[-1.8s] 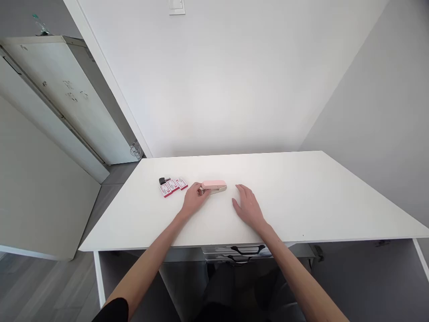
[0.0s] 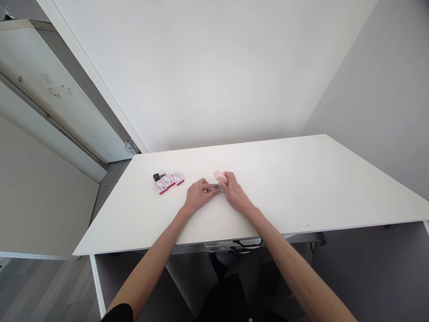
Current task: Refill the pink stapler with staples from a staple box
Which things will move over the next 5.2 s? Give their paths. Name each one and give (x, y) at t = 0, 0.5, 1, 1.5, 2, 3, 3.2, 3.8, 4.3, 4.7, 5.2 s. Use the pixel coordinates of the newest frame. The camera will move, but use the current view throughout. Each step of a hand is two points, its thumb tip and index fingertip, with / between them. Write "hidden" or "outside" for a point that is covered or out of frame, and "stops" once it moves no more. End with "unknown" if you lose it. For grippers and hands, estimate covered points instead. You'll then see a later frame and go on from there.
pink stapler: (219, 182) (222, 184) (222, 185) (223, 184) (224, 184) (229, 190) stops
red and white staple box: (178, 179) (178, 179) (178, 179) (178, 179) (178, 179) (178, 179) (178, 179) (178, 181) (189, 188) (191, 198) (201, 211)
left hand: (220, 190)/(219, 188) (220, 195)/(217, 188) (217, 193)/(214, 187) (216, 193)/(214, 187) (213, 191)/(212, 184) (216, 197)/(212, 187) (217, 199)/(213, 189) (184, 186)/(179, 176) (191, 194)/(184, 183) (189, 204)/(183, 193) (203, 223)/(196, 201)
right hand: (222, 183)/(221, 178) (226, 180)/(225, 175) (235, 174)/(237, 171) (235, 175)/(243, 168) (239, 176)/(244, 170) (246, 196)/(257, 183) (248, 197)/(258, 184) (244, 204)/(241, 206) (245, 203)/(241, 205) (243, 204)/(239, 206) (207, 211)/(204, 211)

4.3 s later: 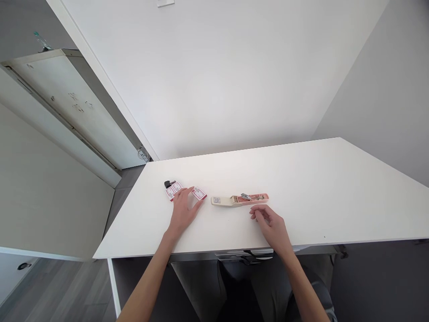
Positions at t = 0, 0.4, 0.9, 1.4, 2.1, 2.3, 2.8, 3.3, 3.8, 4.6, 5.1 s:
red and white staple box: (199, 194) (201, 204) (212, 217) (216, 222) (208, 213) (206, 212) (210, 215) (211, 217) (199, 207) (212, 214) (214, 218)
left hand: (201, 200)/(194, 189) (200, 210)/(194, 198) (214, 230)/(206, 207) (211, 225)/(207, 218) (201, 212)/(200, 214) (199, 211)/(198, 212) (204, 215)/(201, 216) (206, 218)/(202, 219) (191, 206)/(189, 202) (204, 217)/(206, 203) (220, 231)/(214, 204)
right hand: (256, 211)/(251, 212) (254, 211)/(250, 212) (218, 218)/(214, 217) (222, 217)/(214, 218) (217, 225)/(216, 213) (218, 224)/(217, 211) (222, 220)/(218, 221) (222, 221)/(218, 224) (223, 218)/(221, 223) (223, 216)/(224, 225) (219, 221)/(221, 231)

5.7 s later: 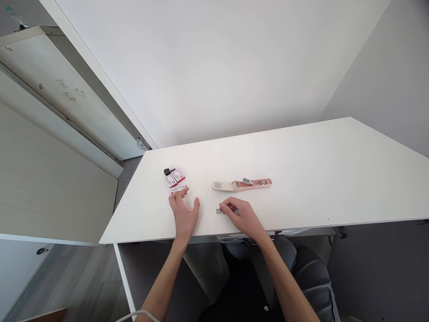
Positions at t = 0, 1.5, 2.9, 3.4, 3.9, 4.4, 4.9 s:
strip of metal staples: (219, 211) (228, 200) (244, 181) (244, 181) (245, 181) (245, 182) hidden
left hand: (197, 198)/(189, 189) (219, 209)/(221, 189) stops
right hand: (221, 204)/(221, 212) (229, 197)/(227, 194) (249, 181)/(244, 181) (249, 180)/(245, 181) (249, 180)/(245, 180) (248, 182)/(243, 178) (257, 182)/(257, 170)

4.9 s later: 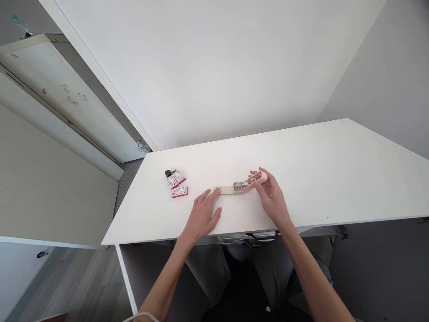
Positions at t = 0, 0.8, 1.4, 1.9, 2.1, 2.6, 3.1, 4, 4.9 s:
pink stapler: (242, 186) (224, 188) (241, 184) stops
red and white staple box: (179, 191) (179, 191) (194, 191) (237, 194) stops
red and white staple box: (180, 177) (180, 177) (180, 177) (180, 177) (180, 177) (200, 183) (199, 183) (221, 193) (233, 192)
red and white staple box: (172, 181) (172, 181) (172, 181) (172, 181) (172, 181) (192, 186) (192, 186) hidden hidden
left hand: (219, 209)/(221, 191) (218, 207)/(216, 188) (199, 206)/(197, 193) (231, 207)/(238, 196) (211, 194)/(208, 180) (200, 195)/(201, 184) (204, 189)/(198, 173) (236, 200)/(218, 171) (230, 184)/(223, 177)
right hand: (256, 181)/(257, 170) (226, 191)/(223, 179) (240, 195)/(244, 174) (251, 184)/(247, 175) (250, 185)/(247, 176) (249, 187)/(246, 178) (249, 188)/(245, 180) stops

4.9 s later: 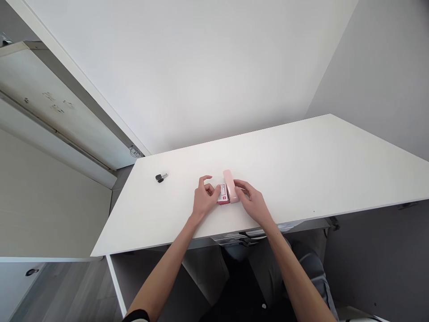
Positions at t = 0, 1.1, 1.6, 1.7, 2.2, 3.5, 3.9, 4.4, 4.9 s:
red and white staple box: hidden (222, 190) (218, 186) (216, 183) (215, 184) (221, 193) stops
left hand: (220, 186)/(213, 180) (221, 188)/(217, 180) (225, 200)/(216, 178) (225, 200)/(216, 178) (215, 187)/(216, 181) (227, 203)/(224, 191) (224, 199)/(218, 188) (217, 196)/(217, 188) (173, 184)/(162, 175)

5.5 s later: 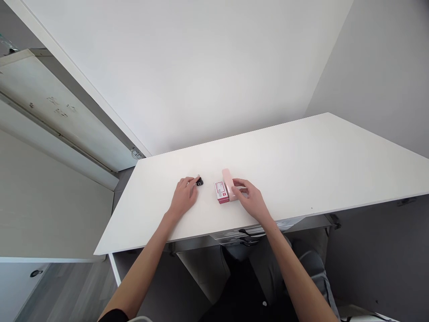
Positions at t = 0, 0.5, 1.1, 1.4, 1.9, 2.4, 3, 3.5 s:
pink stapler: (229, 184) (229, 184) (229, 184) (229, 184) (234, 184) (258, 173) (303, 161) (307, 161)
red and white staple box: (221, 189) (221, 189) (221, 189) (225, 190) (230, 192) (253, 178) (277, 171) (298, 164)
black binder clip: (200, 182) (220, 180) (217, 181) (217, 181) (224, 180) hidden hidden (288, 158)
left hand: (194, 187)/(201, 177) (207, 189)/(221, 177) (198, 184)/(202, 176) (187, 180)/(188, 172) stops
right hand: (234, 187)/(232, 181) (233, 186)/(232, 181) (233, 188)/(234, 177) (205, 199)/(197, 186) (201, 207)/(199, 193) (227, 186)/(224, 173) (273, 173)/(269, 167) (261, 180)/(255, 172)

